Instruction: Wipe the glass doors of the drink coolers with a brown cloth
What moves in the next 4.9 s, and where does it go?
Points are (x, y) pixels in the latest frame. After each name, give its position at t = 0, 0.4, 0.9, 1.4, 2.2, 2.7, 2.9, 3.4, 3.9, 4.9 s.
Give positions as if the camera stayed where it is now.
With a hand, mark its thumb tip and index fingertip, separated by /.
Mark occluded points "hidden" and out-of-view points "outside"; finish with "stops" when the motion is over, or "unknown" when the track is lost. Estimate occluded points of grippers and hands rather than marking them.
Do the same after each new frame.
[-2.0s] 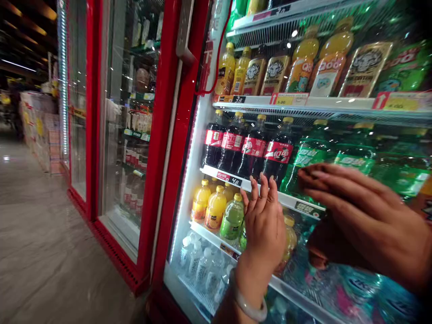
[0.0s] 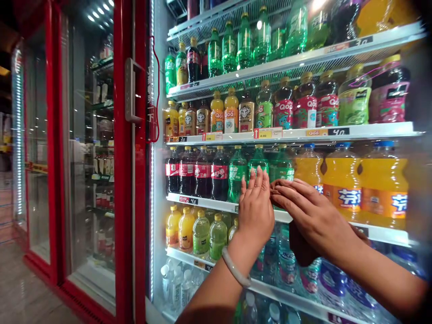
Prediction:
brown cloth: (302, 239) (297, 234) (293, 218) (286, 206) (286, 209) (285, 210) (290, 220) (283, 206) (284, 205) (279, 243)
left hand: (265, 193)/(268, 168) (259, 183)/(261, 158) (258, 187)/(261, 162) (257, 189)/(258, 165) stops
right hand: (285, 203)/(272, 191) (281, 193)/(270, 181) (277, 186)/(267, 179) (277, 175)/(268, 172) (274, 168)/(281, 170) (274, 169)/(281, 170) (275, 170)/(282, 173) (273, 163)/(279, 166) (273, 163)/(279, 166) (274, 197)/(271, 191)

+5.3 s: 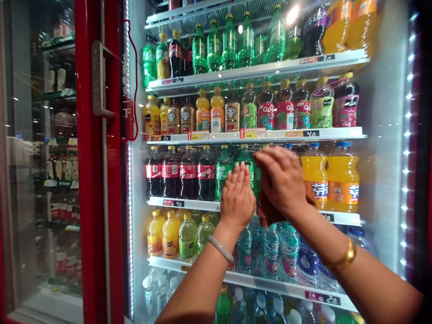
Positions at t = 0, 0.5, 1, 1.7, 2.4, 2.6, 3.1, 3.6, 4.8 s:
brown cloth: (269, 205) (278, 214) (303, 229) (313, 204) (371, 221) (363, 201) (386, 203) (379, 200) (353, 156)
left hand: (246, 189)/(248, 166) (248, 190)/(249, 168) (272, 184)/(275, 157) (288, 185)/(290, 161) (318, 185)/(319, 158) (337, 178)/(334, 148) (365, 171)/(360, 142) (359, 170)/(354, 143) (326, 141)/(324, 114)
right hand: (266, 170)/(258, 158) (278, 179)/(266, 168) (292, 195)/(278, 183) (316, 174)/(307, 162) (354, 187)/(340, 176) (360, 167)/(354, 154) (382, 166)/(383, 147) (375, 161)/(367, 143) (364, 121)/(363, 100)

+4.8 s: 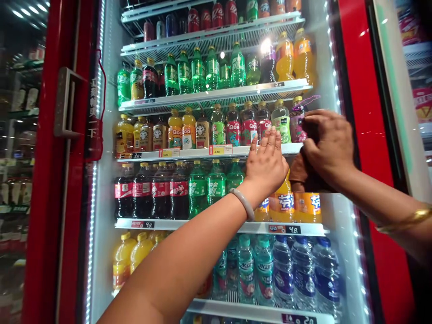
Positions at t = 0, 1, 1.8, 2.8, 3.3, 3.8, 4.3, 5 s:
brown cloth: (304, 171) (254, 175) (261, 190) (229, 179) (231, 195) (215, 180) (204, 181) (178, 166)
left hand: (280, 158)/(276, 133) (239, 156)/(236, 132) (222, 160)/(220, 137) (213, 166)/(213, 145) (226, 162)/(217, 135) (213, 163)/(213, 150) (203, 165)/(196, 146) (178, 152)/(177, 145)
right hand: (308, 140)/(304, 123) (252, 140)/(243, 131) (248, 158)/(234, 146) (224, 150)/(219, 141) (217, 144)/(211, 127) (211, 145)/(199, 128) (198, 150)/(192, 136) (195, 153)/(187, 139)

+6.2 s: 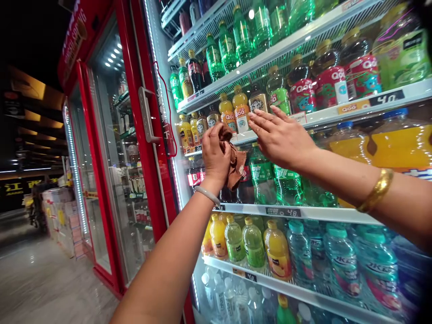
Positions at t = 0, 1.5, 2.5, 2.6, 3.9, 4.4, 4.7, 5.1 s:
brown cloth: (234, 160) (226, 187) (193, 179) (194, 178) (203, 179) (221, 181) (218, 179) (230, 179)
left hand: (227, 142)/(228, 127) (223, 165)/(227, 155) (186, 165)/(187, 159) (184, 165)/(184, 159) (195, 162)/(194, 155) (213, 165)/(214, 154) (213, 162)/(213, 152) (223, 161)/(223, 151)
right hand: (254, 139)/(245, 123) (228, 159)/(221, 138) (231, 161)/(224, 140) (231, 161)/(224, 140) (231, 159)/(225, 138) (230, 158)/(225, 138) (232, 154)/(224, 138) (250, 160)/(235, 147)

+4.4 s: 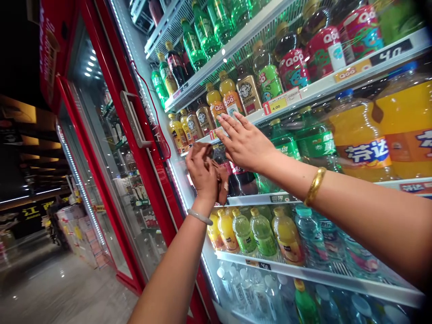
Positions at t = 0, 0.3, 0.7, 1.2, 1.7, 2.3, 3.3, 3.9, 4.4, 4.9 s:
brown cloth: (219, 176) (216, 175) (227, 173) (275, 179) (276, 163) (297, 159) (333, 158) (375, 138) outside outside
left hand: (208, 161)/(207, 149) (208, 158)/(206, 147) (217, 155)/(215, 144) (254, 157)/(255, 137) (259, 153)/(271, 132) (286, 147)/(293, 135) (312, 139)/(342, 98) (332, 120)/(373, 57) (408, 109)/outside outside
right hand: (224, 151)/(216, 131) (226, 146)/(215, 131) (245, 149)/(228, 138) (270, 152)/(251, 131) (297, 142)/(280, 125) (309, 140)/(301, 109) (348, 136)/(324, 115) (420, 116)/(417, 75) outside outside

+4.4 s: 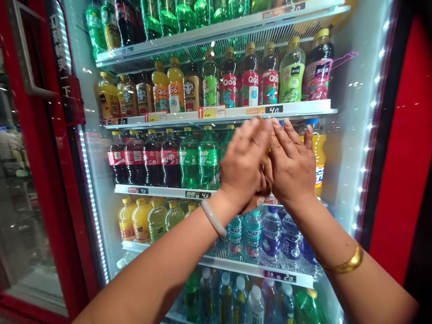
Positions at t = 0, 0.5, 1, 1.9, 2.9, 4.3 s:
brown cloth: (265, 178) (277, 164) (267, 169) (293, 155) (360, 155) (325, 214)
left hand: (253, 149)/(273, 121) (268, 166)/(286, 149) (268, 164)/(281, 145) (263, 164)/(262, 134) (272, 172)/(278, 140) (251, 216)/(250, 195)
right hand: (269, 155)/(268, 123) (282, 164)/(278, 135) (290, 165)/(291, 132) (279, 187)/(269, 169) (320, 164)/(316, 149) (309, 223)/(335, 206)

